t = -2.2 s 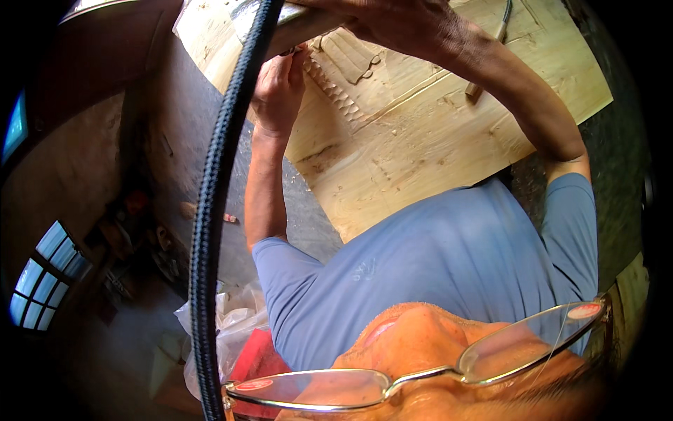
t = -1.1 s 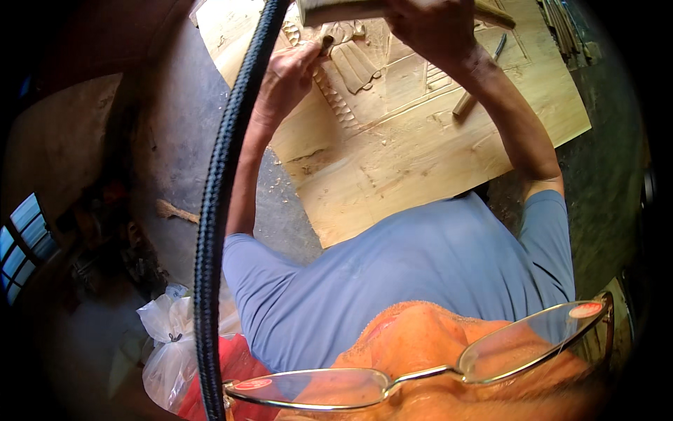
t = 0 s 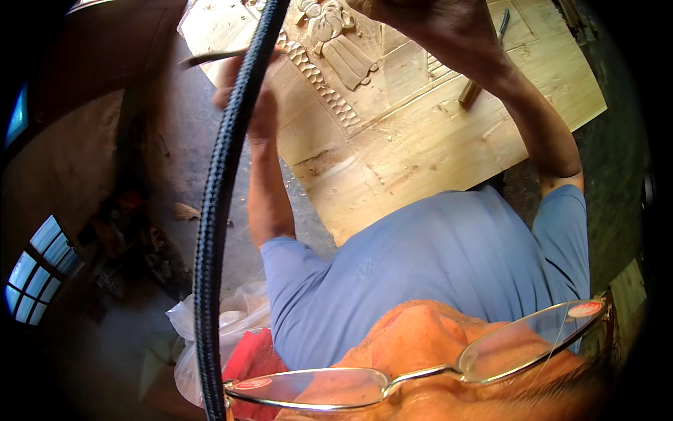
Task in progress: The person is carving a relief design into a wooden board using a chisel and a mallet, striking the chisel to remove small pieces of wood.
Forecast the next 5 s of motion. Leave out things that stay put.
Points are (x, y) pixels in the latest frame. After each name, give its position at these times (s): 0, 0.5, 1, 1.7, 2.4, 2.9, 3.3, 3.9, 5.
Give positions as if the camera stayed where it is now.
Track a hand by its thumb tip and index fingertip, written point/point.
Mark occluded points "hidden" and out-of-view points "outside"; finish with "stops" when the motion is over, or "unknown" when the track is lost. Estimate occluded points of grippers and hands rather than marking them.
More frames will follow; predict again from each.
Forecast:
wooden block mallet: (382, 7) (391, 11) (342, 19) (313, 26) (339, 19) (341, 22) (324, 25) (319, 38) (280, 13)
slim carving chisel with dark butt: (219, 56) (263, 60) (277, 62) (298, 55) (253, 60) (255, 63) (283, 55) (311, 65) (280, 45)
left hand: (260, 49)/(262, 47) (294, 57)/(292, 51) (295, 60)/(296, 54) (302, 58)/(303, 55) (290, 60)/(288, 57) (294, 61)/(291, 56) (305, 58)/(300, 54) (311, 59)/(309, 59) (303, 58)/(300, 55)
right hand: outside (362, 8)/outside (349, 32)/outside (339, 3)/outside (378, 17)/outside (368, 17)/outside (344, 6)/outside outside outside

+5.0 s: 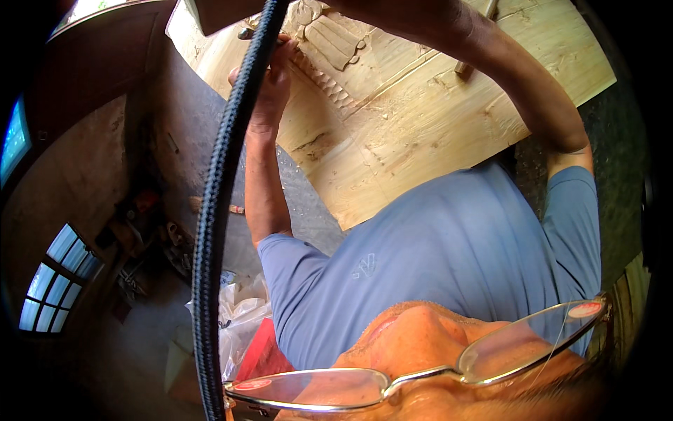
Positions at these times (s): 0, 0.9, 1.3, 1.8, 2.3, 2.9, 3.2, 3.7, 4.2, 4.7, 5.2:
wooden block mallet: (240, 11) (210, 10) (205, 15) (282, 15) (233, 20) (283, 14) (288, 21) (292, 21) (236, 27) (247, 28) (242, 27)
slim carving chisel with dark butt: (263, 37) (259, 35) (257, 35) (289, 41) (283, 39) (285, 48) (296, 44) (295, 45) (286, 43) (290, 52) (292, 51)
left hand: (289, 46)/(284, 43) (291, 45)/(288, 42) (284, 46)/(283, 43) (289, 49)/(291, 44) (293, 46)/(291, 43) (303, 50)/(299, 48) (299, 50)/(294, 50) (302, 48)/(296, 50) (297, 50)/(295, 45) (302, 54)/(303, 53) (302, 56)/(302, 55)

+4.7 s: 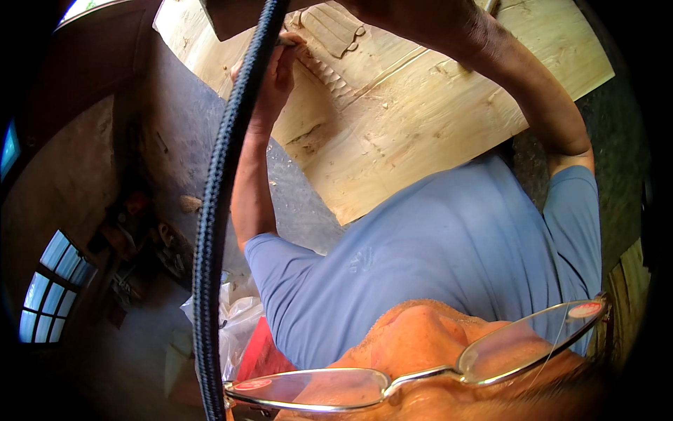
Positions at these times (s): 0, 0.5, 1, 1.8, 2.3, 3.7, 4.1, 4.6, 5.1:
wooden block mallet: (247, 14) (242, 12) (258, 26) (245, 8) (296, 25) (319, 8) (260, 54) (315, 19) (318, 21)
slim carving chisel with dark butt: (285, 41) (287, 39) (285, 39) (282, 40) (299, 50) (274, 71) (267, 75) (257, 81) (270, 73)
left hand: (298, 43)/(299, 42) (297, 44)/(298, 43) (290, 48)/(289, 46) (296, 50)/(294, 48) (298, 54)/(299, 51) (288, 66)/(288, 60) (294, 62)/(293, 61) (279, 66)/(278, 64) (290, 64)/(289, 61)
right hand: outside outside outside outside outside outside (323, 0)/outside outside outside

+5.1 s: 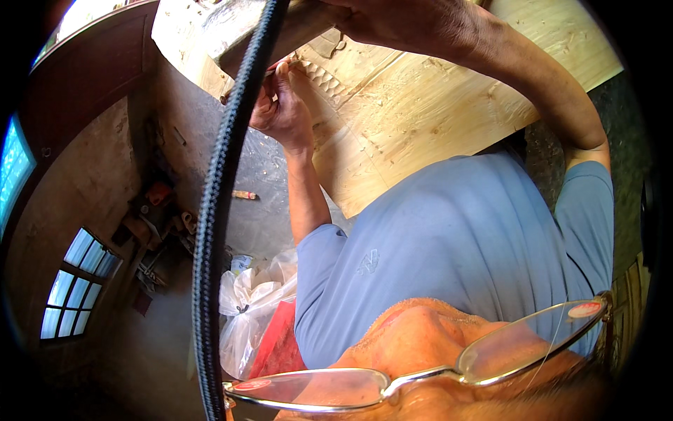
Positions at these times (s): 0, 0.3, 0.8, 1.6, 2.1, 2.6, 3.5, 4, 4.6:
wooden block mallet: (282, 32) (268, 45) (237, 63) (213, 56) hidden hidden (185, 72) (184, 66) hidden
slim carving chisel with dark butt: (263, 77) (276, 69) (281, 65) (273, 63) (233, 69) (235, 58) (254, 28) (246, 33) (251, 18)
left hand: (282, 66)/(280, 63) (284, 64)/(278, 62) (285, 59)/(281, 58) (285, 57)/(281, 58) (264, 48)/(259, 48) (260, 37)/(258, 36) (272, 25)/(268, 31) (264, 26)/(260, 27) (279, 29)/(268, 24)

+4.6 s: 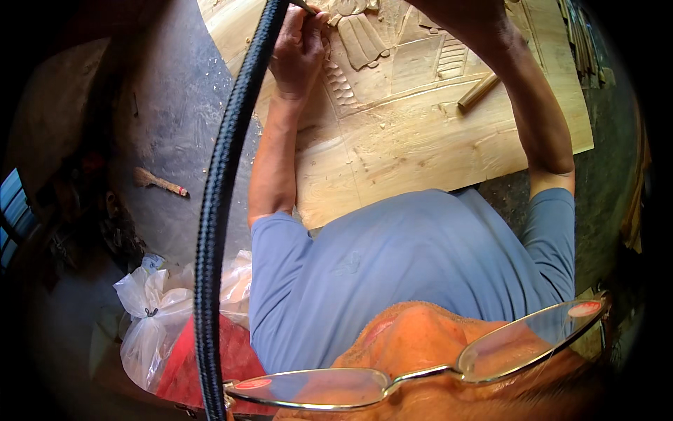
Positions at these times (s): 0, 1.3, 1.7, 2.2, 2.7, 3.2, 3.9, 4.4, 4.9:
wooden block mallet: hidden (512, 4) (523, 32) outside hidden hidden hidden (481, 12) (380, 6)
slim carving chisel with dark butt: (302, 5) (271, 32) (290, 31) (310, 25) (316, 13) (287, 30) (294, 28) (321, 15) (309, 19)
left hand: (319, 28)/(312, 19) (314, 23)/(309, 24) (323, 25)/(317, 24) (331, 24)/(320, 22) (336, 20)/(325, 21) (320, 28)/(311, 24) (323, 27)/(316, 22) (320, 39)/(318, 30) (336, 31)/(333, 26)

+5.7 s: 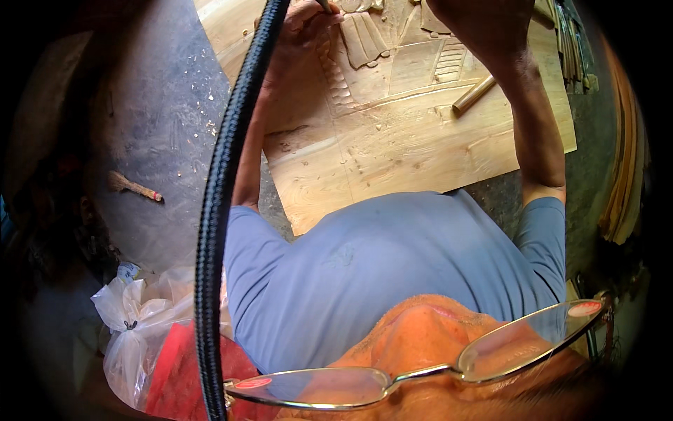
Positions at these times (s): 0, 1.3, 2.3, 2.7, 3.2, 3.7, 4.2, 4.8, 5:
wooden block mallet: (542, 17) outside outside outside outside (541, 8) hidden hidden hidden
slim carving chisel with dark butt: (326, 6) (337, 9) outside (331, 3) (347, 10) (343, 3) (334, 1) (334, 13) (330, 7)
left hand: (307, 28)/(318, 13) (340, 26)/(329, 28) (334, 19)/(334, 14) (339, 28)/(339, 20) (343, 23)/(344, 17) (341, 24)/(342, 15) (347, 22)/(345, 13) (338, 33)/(339, 25) (341, 31)/(341, 24)

